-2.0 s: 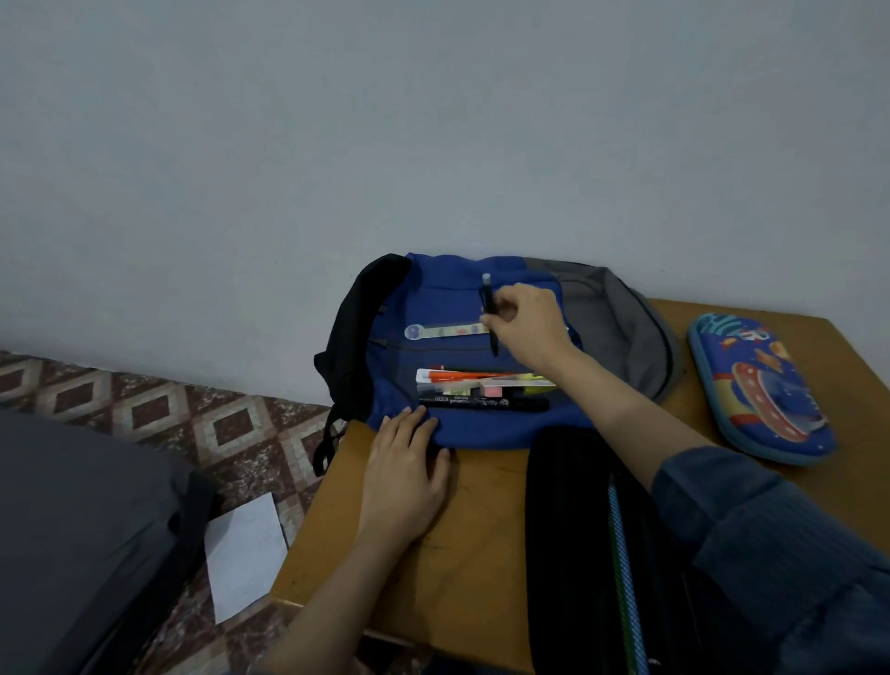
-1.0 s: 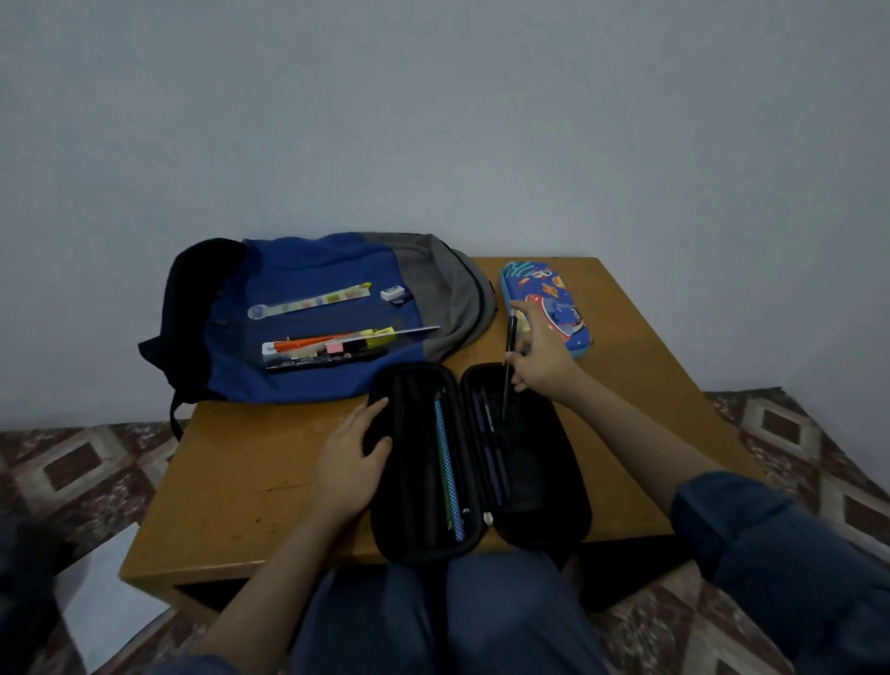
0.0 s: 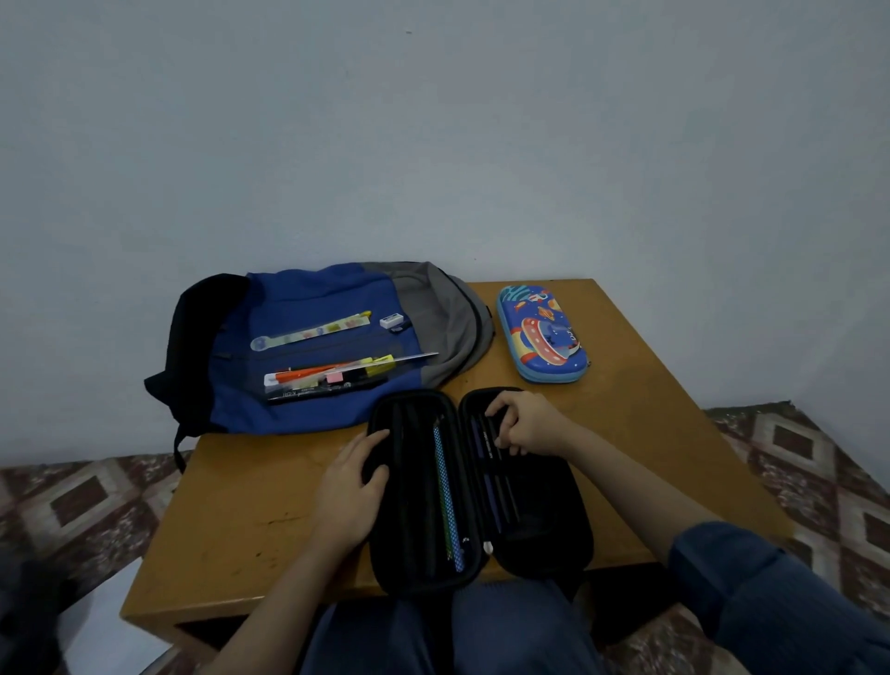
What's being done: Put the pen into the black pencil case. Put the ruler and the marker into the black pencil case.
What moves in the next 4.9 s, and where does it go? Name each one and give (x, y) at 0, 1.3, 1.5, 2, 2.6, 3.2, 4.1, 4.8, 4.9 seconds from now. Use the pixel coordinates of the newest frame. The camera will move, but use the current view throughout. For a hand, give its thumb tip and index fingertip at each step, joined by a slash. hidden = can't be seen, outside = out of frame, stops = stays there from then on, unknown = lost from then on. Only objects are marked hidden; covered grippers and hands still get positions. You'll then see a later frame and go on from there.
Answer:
black pen: (505, 470) hidden hidden hidden hidden hidden hidden (494, 452) (494, 452)
clear patterned ruler with round end: (311, 333) (311, 333) (311, 333) (308, 337) (317, 312) (442, 395) (458, 506) (402, 500) (398, 499)
left hand: (383, 462)/(387, 426) (300, 455)/(294, 419) (298, 452)/(293, 417) (293, 453)/(292, 413) (302, 451)/(293, 416) (370, 430)/(369, 442) (408, 465)/(393, 463) (381, 455)/(381, 469) (383, 453)/(383, 468)
right hand: (498, 443)/(488, 420) (346, 333)/(348, 342) (343, 334)/(334, 308) (338, 340)/(332, 337) (340, 326)/(342, 324) (455, 406)/(451, 403) (466, 482)/(461, 500) (417, 479)/(417, 490) (413, 480)/(412, 487)

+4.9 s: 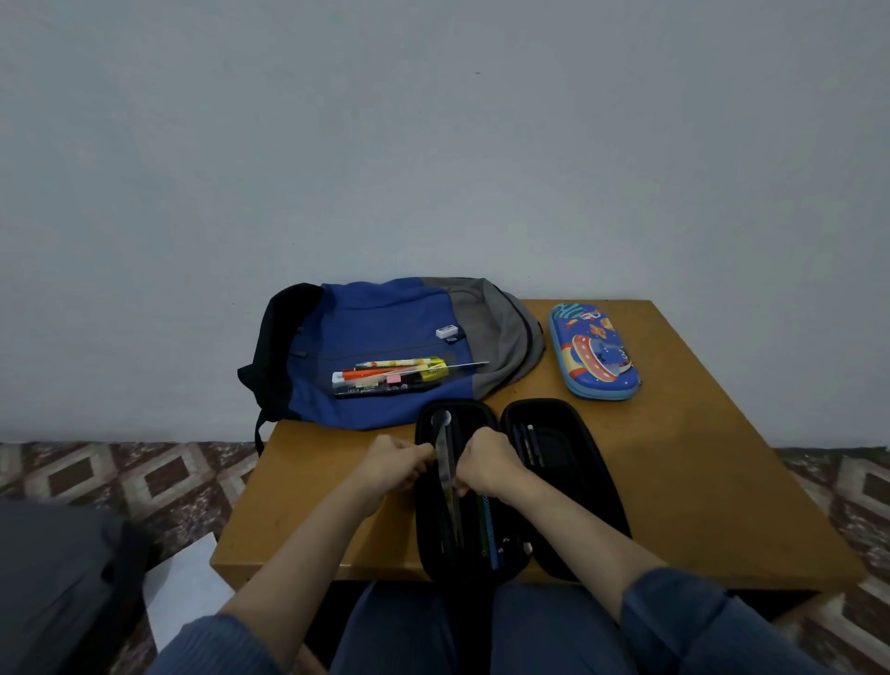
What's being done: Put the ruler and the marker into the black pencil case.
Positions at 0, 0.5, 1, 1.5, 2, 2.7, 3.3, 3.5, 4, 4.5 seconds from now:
clear patterned ruler with round end: (449, 479) (428, 487) (414, 464) (414, 464) (414, 464) (414, 464) (414, 464) (414, 464) (414, 464) hidden
red and white ruler: (442, 366) (442, 366) (442, 366) (442, 366) (424, 345) (498, 411) (487, 451) (485, 456) (448, 491) (434, 492)
left hand: (434, 449)/(433, 463) (432, 459)/(439, 461) (383, 440)/(370, 404) (383, 442)/(371, 408) (384, 442)/(370, 408) (394, 438)/(394, 428) (458, 484)/(434, 482) (451, 481)/(432, 491) (434, 471)/(433, 488) (430, 465)/(435, 446)
right hand: (460, 478)/(458, 484) (451, 463)/(457, 478) (444, 431)/(439, 423) (449, 385)/(443, 377) (446, 352)/(439, 349) (489, 393)/(486, 401) (501, 441)/(498, 447) (499, 445)/(498, 451) (455, 479)/(456, 485) (456, 474)/(452, 481)

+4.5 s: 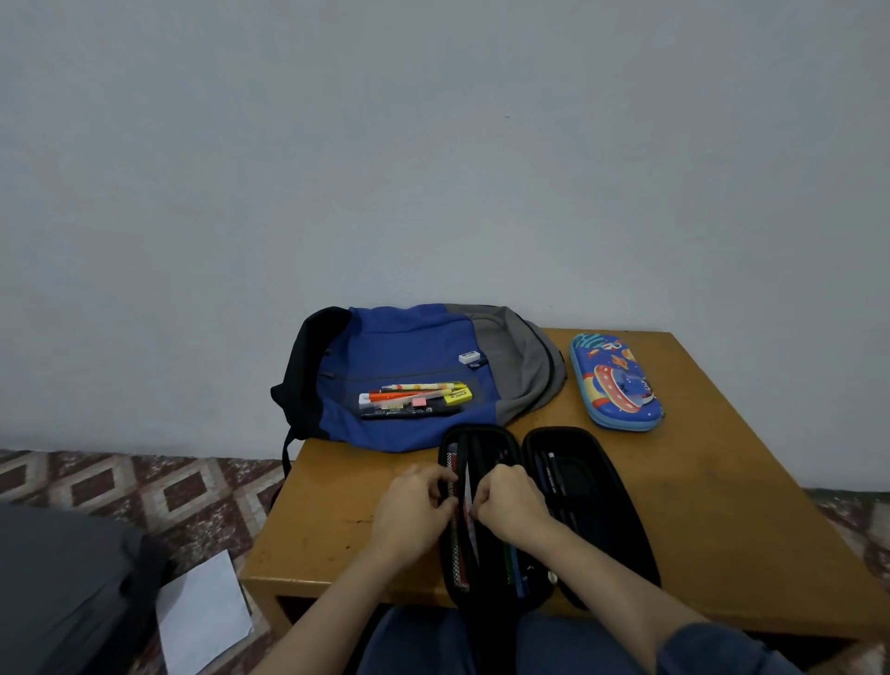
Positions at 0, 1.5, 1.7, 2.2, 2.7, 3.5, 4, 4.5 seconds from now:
grey pen with yellow tip: (410, 398) (410, 398) hidden hidden hidden (577, 412) (570, 438) (566, 463)
left hand: (456, 489)/(461, 470) (385, 450)/(359, 417) (384, 449)/(360, 416) (385, 449)/(362, 418) (383, 449)/(360, 416) (486, 431)/(470, 402) (550, 503)/(544, 460) (553, 505)/(547, 459)
right hand: (480, 499)/(476, 506) (434, 413)/(433, 418) (405, 384)/(403, 388) (397, 395)/(391, 383) (398, 396)/(389, 381) (578, 380)/(578, 351) (564, 408)/(561, 383) (557, 434)/(550, 409)

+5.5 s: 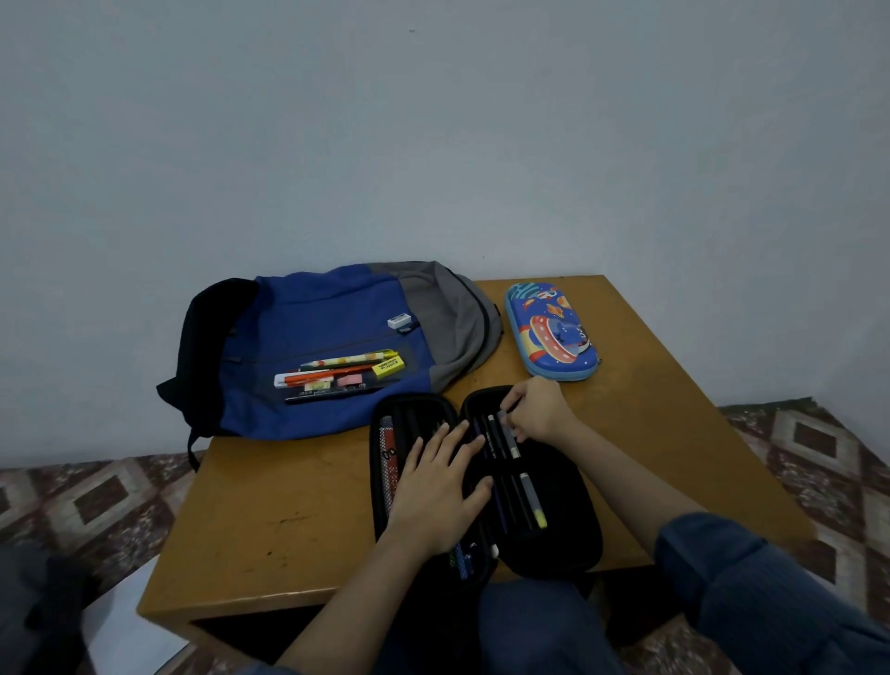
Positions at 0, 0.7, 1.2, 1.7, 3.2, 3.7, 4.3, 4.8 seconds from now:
orange pen: (330, 373) (330, 373) (330, 373) (333, 364) (529, 388) (519, 402) (533, 463) (535, 474)
left hand: (488, 469)/(482, 424) (310, 449)/(282, 420) (309, 446)/(282, 410) (309, 442)/(279, 404) (485, 474)/(476, 424) stops
right hand: (508, 416)/(505, 414) (426, 377)/(426, 378) (337, 373)/(336, 374) (332, 375)/(332, 349) (526, 373)/(519, 323) (514, 389)/(508, 346) (521, 417)/(515, 405) (521, 433)/(513, 417)

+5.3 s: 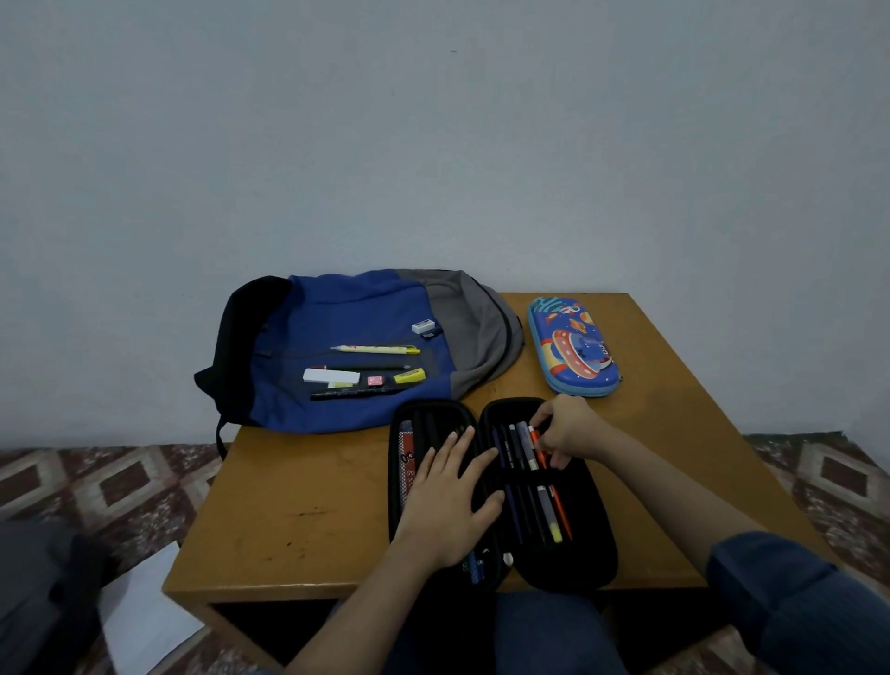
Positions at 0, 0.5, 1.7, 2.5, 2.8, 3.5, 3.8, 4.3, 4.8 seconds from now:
dark pencil: (367, 367) (367, 367) (371, 319) (377, 443) (382, 447) (439, 501) (446, 508) hidden hidden
left hand: (500, 484)/(495, 436) (373, 369)/(372, 375) (371, 328)/(364, 328) (379, 428)/(375, 430) (383, 439)/(381, 440) (426, 467)/(420, 463) (434, 495)/(442, 489) (427, 467)/(443, 469) (357, 359)/(354, 350)
right hand: (539, 442)/(530, 427) (471, 438)/(463, 404) (464, 436)/(459, 417) (437, 465)/(430, 454) (443, 470)/(434, 459) (448, 463)/(464, 475) (451, 464)/(460, 476) (451, 471)/(450, 472) (455, 433)/(452, 438)

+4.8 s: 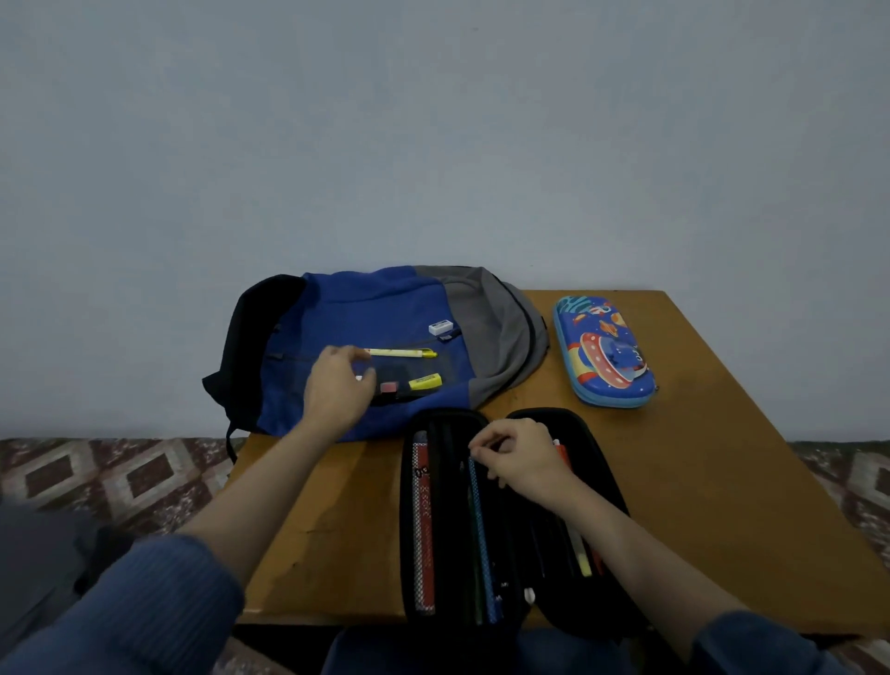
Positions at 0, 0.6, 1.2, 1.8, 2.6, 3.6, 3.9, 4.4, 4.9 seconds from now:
yellow mechanical pencil: (392, 352) (390, 351) (394, 352) (424, 424) (453, 499) (472, 530) stops
left hand: (368, 364)/(367, 355) (409, 347)/(398, 341) (403, 345)/(402, 351) (430, 428)/(419, 398) (456, 501)/(446, 475) (444, 492)/(430, 469) (352, 425)/(338, 400) (334, 455)/(317, 419) (334, 453)/(316, 415)
right hand: (472, 448)/(469, 454) (476, 445)/(475, 451) (477, 445)/(478, 452) (440, 488)/(474, 491) (467, 469)/(472, 485) (456, 493)/(451, 463) (450, 489)/(448, 470) (436, 452)/(434, 451) (400, 396)/(389, 378)

